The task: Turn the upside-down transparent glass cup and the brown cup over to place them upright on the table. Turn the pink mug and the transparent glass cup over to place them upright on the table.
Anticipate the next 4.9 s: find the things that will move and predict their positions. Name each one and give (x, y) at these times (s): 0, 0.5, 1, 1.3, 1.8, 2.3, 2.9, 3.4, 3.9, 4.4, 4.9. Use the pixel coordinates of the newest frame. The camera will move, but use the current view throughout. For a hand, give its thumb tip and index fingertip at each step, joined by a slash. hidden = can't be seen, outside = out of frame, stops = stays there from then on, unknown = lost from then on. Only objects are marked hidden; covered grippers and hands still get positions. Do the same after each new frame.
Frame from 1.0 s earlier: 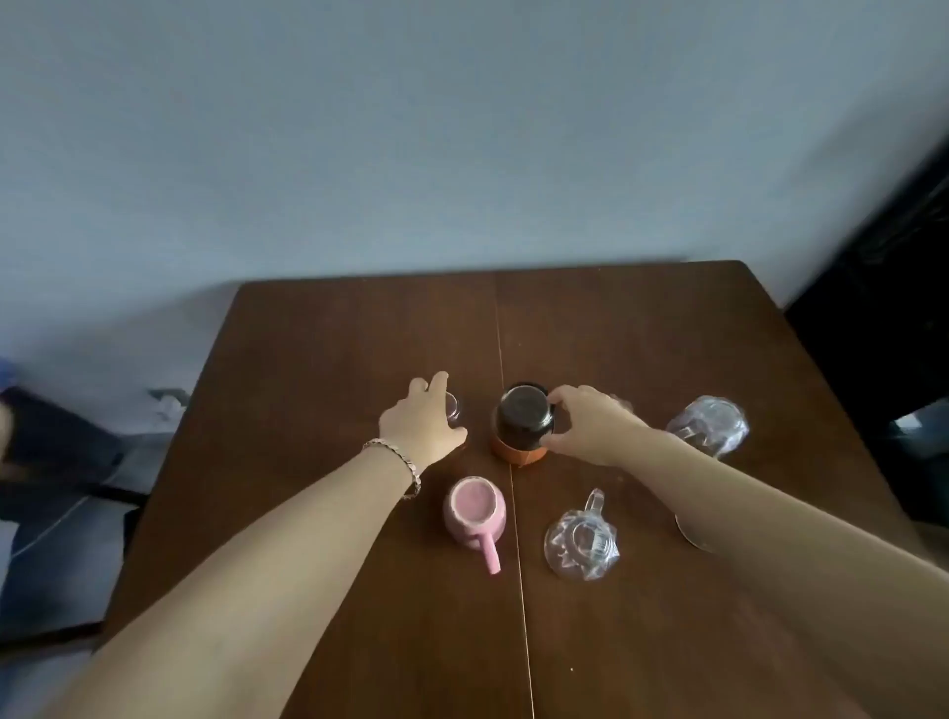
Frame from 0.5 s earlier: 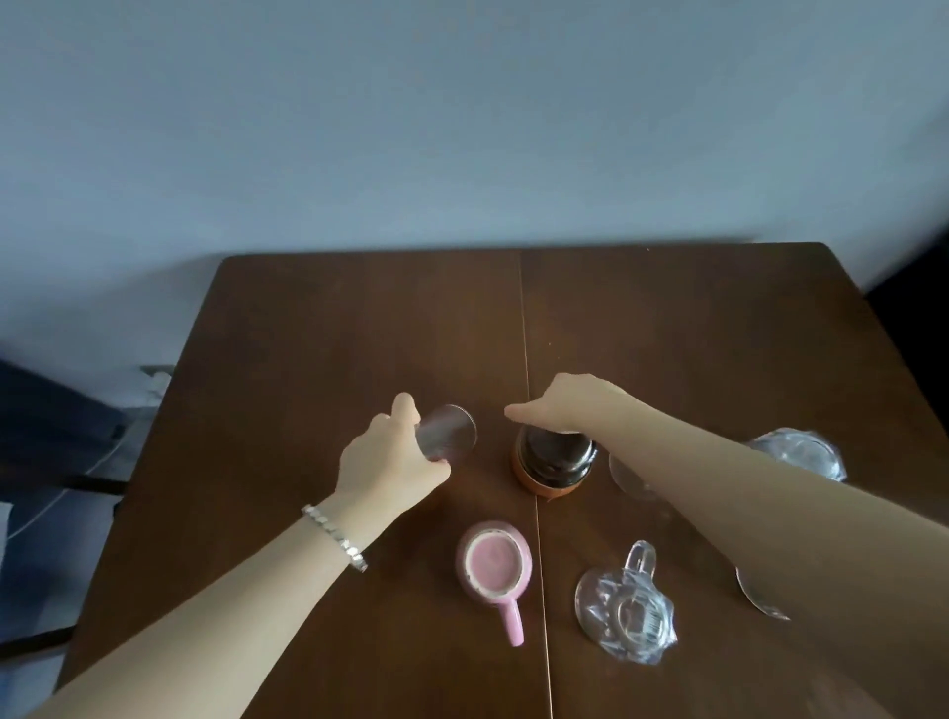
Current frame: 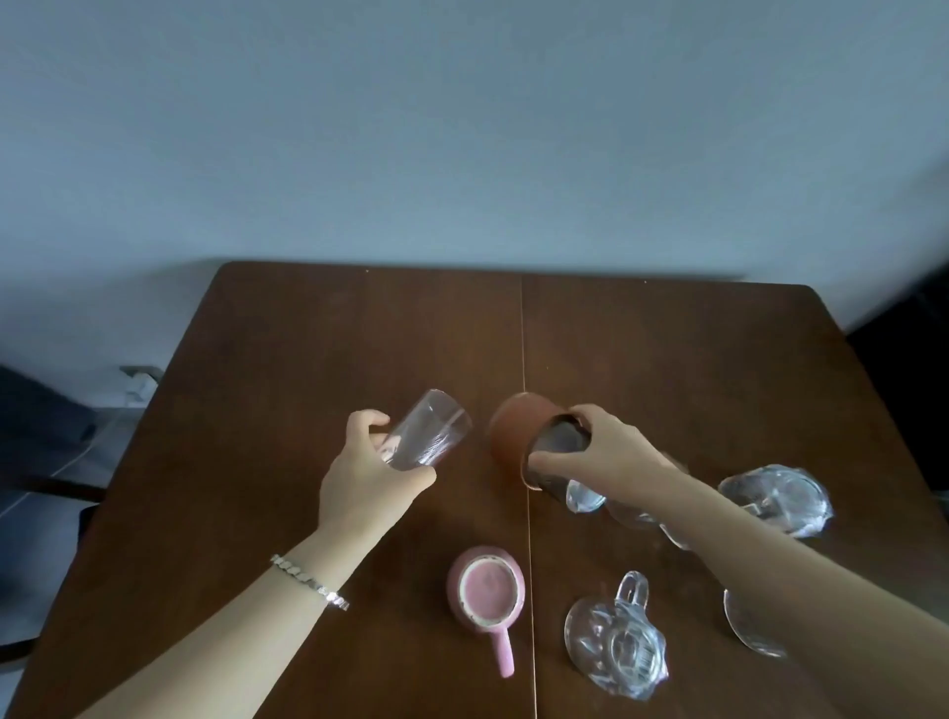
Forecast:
small plain clear glass: (426, 431) (447, 448) (435, 479) stops
brown cup with orange sleeve: (543, 446) (602, 480) (526, 451) (534, 459) (540, 468) stops
pink mug: (486, 590) (486, 590) (486, 590) (486, 590) (486, 590) (506, 593) (480, 628) (479, 591) (487, 576) stops
clear faceted glass mug: (638, 511) (638, 511) (638, 511) (638, 511) (654, 508) (670, 505) (699, 553) (668, 512) (634, 489) stops
clear faceted glass mug: (615, 645) (615, 645) (615, 645) (615, 645) (615, 645) (615, 645) (615, 645) (615, 645) (615, 645) (615, 645) (643, 646)
ribbed smoky glass tumbler: (753, 627) (753, 627) (753, 627) (753, 627) (753, 627) (753, 627) (753, 627) (753, 627) (753, 627) (753, 627) (812, 644)
left hand: (429, 469)/(394, 418) (472, 498)/(450, 436) (461, 519)/(428, 442) (457, 516)/(423, 442) (504, 566)/(503, 515) (539, 589)/(476, 540) (507, 697)/(459, 563) (513, 657)/(451, 556) (517, 631)/(473, 547) (510, 630)/(462, 547) (696, 691)/(645, 576)
right hand: (528, 463)/(564, 416) (570, 543)/(612, 440) (502, 506)/(547, 431) (510, 511)/(552, 441) (617, 485)/(626, 419) (661, 539)/(669, 467) (668, 597)/(708, 484) (638, 551)/(685, 480) (605, 524)/(659, 466) (709, 585)/(700, 512) (776, 656)/(780, 579)

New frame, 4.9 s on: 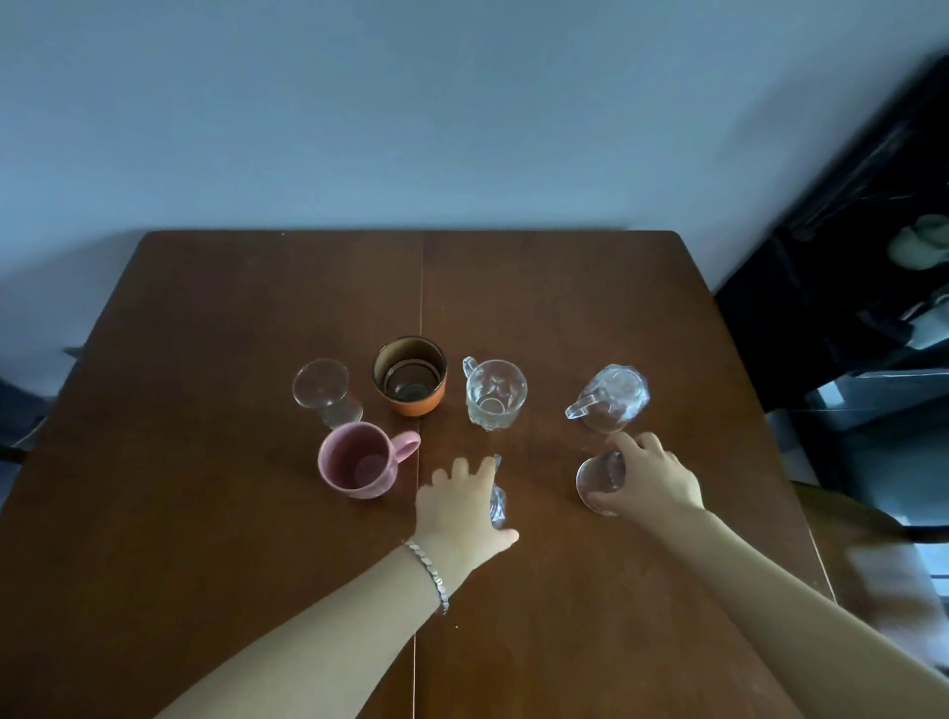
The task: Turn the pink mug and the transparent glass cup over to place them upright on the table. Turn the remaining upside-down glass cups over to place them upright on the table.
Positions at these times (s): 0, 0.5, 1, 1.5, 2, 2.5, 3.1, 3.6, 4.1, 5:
clear faceted glass mug: (494, 506) (497, 502) (488, 492) (503, 459) (472, 455) (474, 457) (485, 455) stops
ribbed smoky glass tumbler: (608, 482) (622, 483) (616, 494) (603, 478) (570, 459) (558, 451) stops
clear faceted glass mug: (612, 397) (612, 397) (612, 397) (612, 397) (612, 397) (612, 397) (615, 379) (630, 371) (617, 352) (569, 377)
left hand: (521, 525)/(492, 450) (512, 512)/(491, 470) (487, 463)/(480, 507) (477, 471)/(484, 486) (441, 480)/(445, 471) (481, 488)/(452, 427) (502, 458)/(469, 403) (565, 417)/(532, 365) (630, 387)/(611, 323) (497, 474)/(480, 411)
right hand: (586, 496)/(601, 447) (613, 504)/(626, 444) (603, 500)/(621, 462) (583, 506)/(596, 479) (541, 490)/(578, 441) (602, 494)/(611, 422) (598, 394)/(624, 355) (617, 406)/(650, 349) (614, 364)/(627, 305) (544, 396)/(581, 346)

